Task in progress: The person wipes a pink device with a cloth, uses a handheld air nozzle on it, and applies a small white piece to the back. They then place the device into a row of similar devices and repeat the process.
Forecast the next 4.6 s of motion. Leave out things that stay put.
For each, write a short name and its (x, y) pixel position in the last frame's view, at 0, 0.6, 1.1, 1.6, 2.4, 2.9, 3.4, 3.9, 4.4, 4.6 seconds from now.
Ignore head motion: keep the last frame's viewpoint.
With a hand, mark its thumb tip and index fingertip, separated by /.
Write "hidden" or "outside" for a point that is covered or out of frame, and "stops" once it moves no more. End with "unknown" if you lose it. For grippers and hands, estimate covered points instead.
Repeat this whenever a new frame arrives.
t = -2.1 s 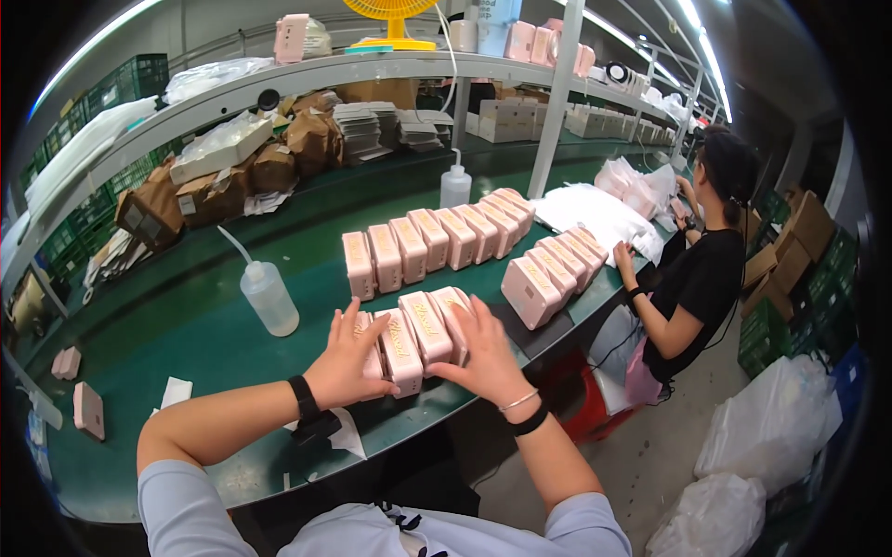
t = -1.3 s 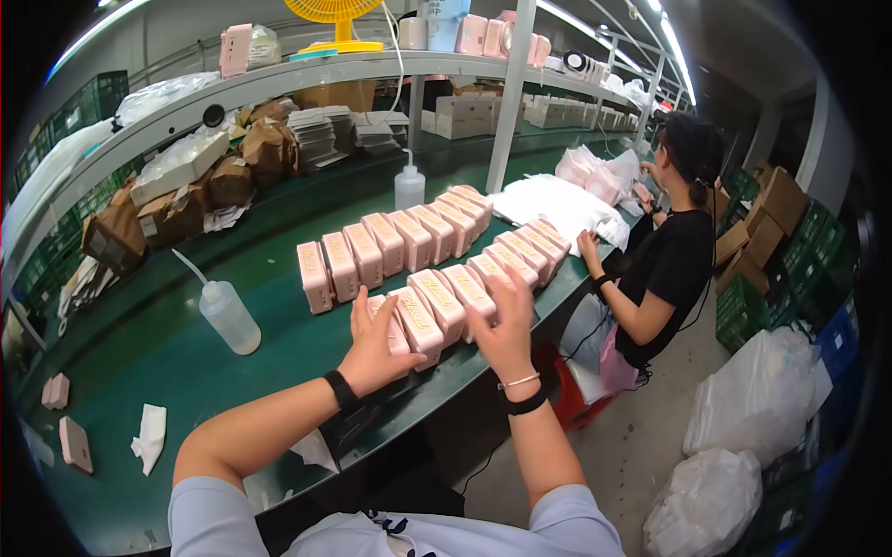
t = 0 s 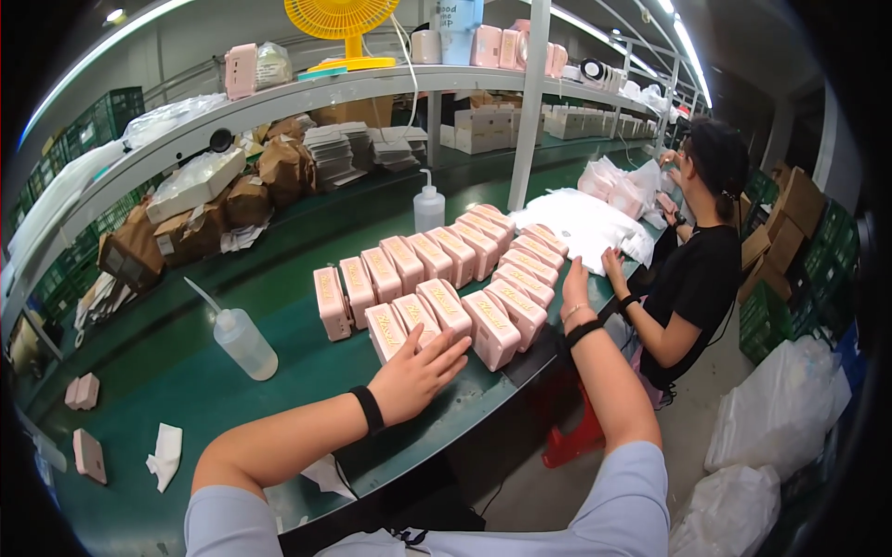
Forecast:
orange air blow gun: hidden hidden outside outside outside (283, 554) (528, 430) (492, 425) (469, 428) (468, 433)
pink record-player-shaped device: (88, 391) (88, 391) (88, 391) (88, 391) (88, 391) (88, 391) (88, 391) (88, 391) (164, 339) (173, 338)
row of pink devices: (527, 276) (529, 269) (529, 261) (508, 277) stops
left hand: (441, 382)/(464, 356) (453, 389)/(477, 362) (481, 370)/(492, 342) (500, 482)/(501, 474) outside outside (263, 527)/(255, 489) (152, 397)/(146, 380) (172, 370)/(170, 318) (176, 362)/(176, 317)
right hand: (577, 254)/(576, 263) (555, 266)/(550, 275) (559, 245)/(555, 254) (546, 332)/(525, 324) outside outside/(266, 525) (466, 469)/(472, 432) (454, 459)/(448, 426) (438, 460)/(429, 442) (433, 463)/(429, 443)

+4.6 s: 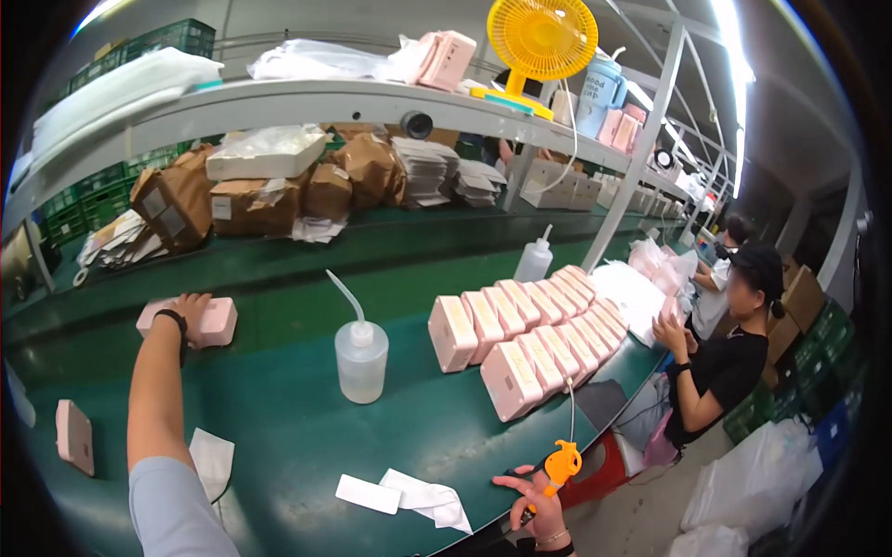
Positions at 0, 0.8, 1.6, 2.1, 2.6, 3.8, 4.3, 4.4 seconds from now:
orange air blow gun: (562, 464) (558, 459) (563, 461) (560, 467) (556, 467) outside outside outside
pink record-player-shaped device: (210, 322) (128, 388) (104, 423) (112, 418) stops
pink record-player-shaped device: (153, 317) (153, 317) (153, 317) (228, 302) (234, 304) outside hidden hidden
left hand: (200, 348)/(208, 294) (130, 420)/(103, 359) (134, 412)/(116, 365) (222, 331)/(212, 270) (223, 339)/(216, 291) unknown
right hand: (529, 491)/(519, 473) (526, 481)/(514, 467) (532, 480)/(518, 462) (525, 490)/(514, 473) (522, 489)/(510, 471) outside outside outside

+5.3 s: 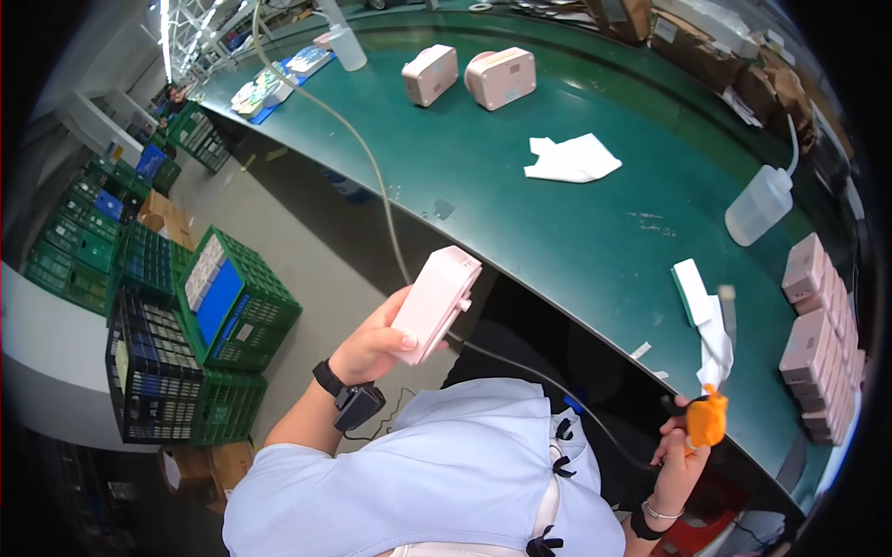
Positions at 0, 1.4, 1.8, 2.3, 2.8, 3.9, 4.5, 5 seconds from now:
orange air blow gun: (707, 418) (741, 454) stops
pink record-player-shaped device: (436, 304) (603, 265) (613, 276) (627, 327) (632, 337) (624, 362) (724, 350) (787, 329)
left hand: (414, 341)/(443, 286) (563, 246)/(629, 309) (575, 253)/(637, 316) (600, 283)/(653, 332) (598, 294)/(645, 347) (603, 292)/(640, 374) (536, 245)/(567, 232) (554, 245)/(564, 203)
right hand: (668, 429)/(674, 404) (701, 439)/(718, 447) (637, 446)/(648, 423) (671, 354)/(678, 330) (639, 360)/(666, 326) (629, 404)/(664, 369) (741, 393)/(728, 377) (787, 341)/(797, 360)

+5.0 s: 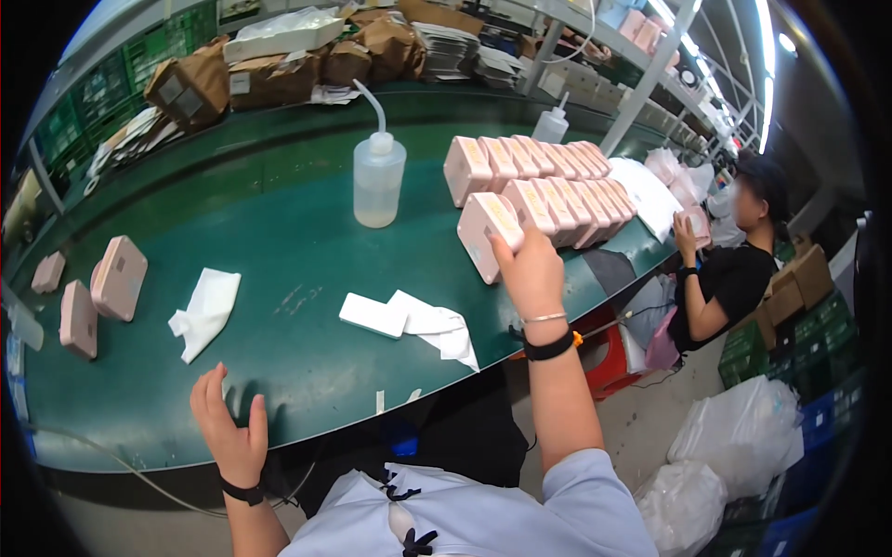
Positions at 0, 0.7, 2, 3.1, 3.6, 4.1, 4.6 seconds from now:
white wiping cloth: (439, 327) (439, 327) (424, 340) (408, 334) (380, 398) (371, 415) (436, 360)
white rectangular sponge block: (374, 315) (374, 315) (374, 315) (374, 315) (371, 346) (363, 355) (363, 355)
left hand: (248, 400)/(220, 367) (251, 409)/(234, 376) (265, 399)/(239, 382) (264, 395)/(237, 376) (316, 424)/(300, 393) (346, 424)/(350, 412) (339, 328)/(334, 307)
right hand: (497, 241)/(523, 239) (492, 246)/(511, 215) (442, 385)/(429, 370) (433, 368)/(422, 338) (408, 406)/(404, 394) (407, 430)/(415, 416) (443, 347)/(429, 340)

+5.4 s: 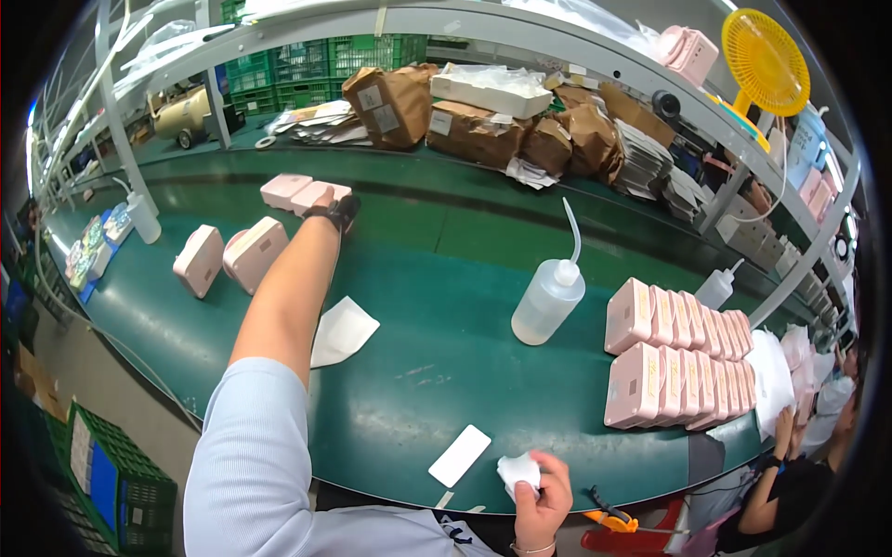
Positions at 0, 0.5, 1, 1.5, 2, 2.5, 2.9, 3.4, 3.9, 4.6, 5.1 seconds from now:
orange air blow gun: (616, 521) (616, 521) (616, 521) (616, 521) (616, 521) (616, 521) (613, 513) outside (320, 548) (306, 533) (317, 556)
white wiping cloth: (519, 473) (522, 482) (515, 481) (513, 484) (502, 476) (519, 434) stops
pink record-player-shaped device: (321, 199) (325, 213) (271, 264) stops
pink record-player-shaped device: (284, 191) (284, 191) (284, 191) (284, 191) (339, 195) (355, 198) (242, 424) (215, 506) (219, 513) (205, 514) (201, 515)
left hand: (329, 186)/(337, 195) (304, 217)/(310, 224) (262, 281)/(248, 250) (326, 250)/(305, 221) (350, 184)/(350, 191) (316, 196)/(330, 203) (202, 423)/(224, 387) (194, 500)/(202, 477) (227, 521)/(206, 488) (206, 519)/(216, 503) (215, 531)/(179, 506)
right hand: (525, 479)/(530, 479) (520, 484)/(525, 485) (512, 490)/(523, 489) (514, 490)/(520, 486) (510, 481)/(509, 468) (506, 490)/(523, 474) (577, 505)/(585, 493) (474, 548)/(474, 531) (361, 555)/(385, 539) (345, 547)/(370, 529) outside/(382, 543)

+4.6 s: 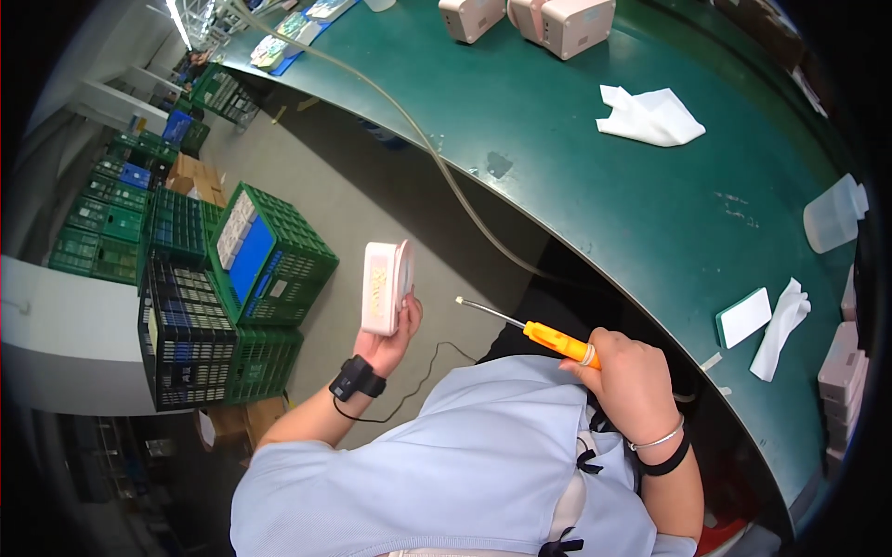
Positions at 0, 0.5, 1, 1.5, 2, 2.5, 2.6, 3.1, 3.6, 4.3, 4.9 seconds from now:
orange air blow gun: (557, 341) (547, 379) (674, 439) (758, 511) (731, 545) (740, 506) (743, 486) (726, 455) (641, 424) (622, 390) (600, 364)
pink record-player-shaped device: (578, 24) (578, 24) (578, 24) (578, 24) (578, 24) (578, 24) (578, 24) (568, 30) (445, 305) (444, 325) (393, 286)
pink record-player-shaped device: (386, 287) (384, 286) (444, 297) (763, 251) (833, 317) (841, 332) stops
left hand: (381, 294)/(400, 279) (386, 311)/(354, 271) (432, 325)/(408, 291) (713, 244)/(736, 255) (817, 310)/(827, 326) (765, 227)/(757, 190) (629, 65)/(596, 9) (555, 38)/outside (401, 326)/(414, 295) (401, 339)/(424, 338) (364, 301)/(386, 291)
right hand: (561, 376)/(601, 363) (563, 398)/(601, 387) (646, 449)/(659, 417) (733, 488)/(716, 478) (712, 521)/(694, 517) (723, 484)/(715, 475) (718, 465)/(711, 458) (687, 441)/(693, 435) (634, 439)/(663, 424) (610, 411)/(652, 398) (596, 384)/(635, 371)

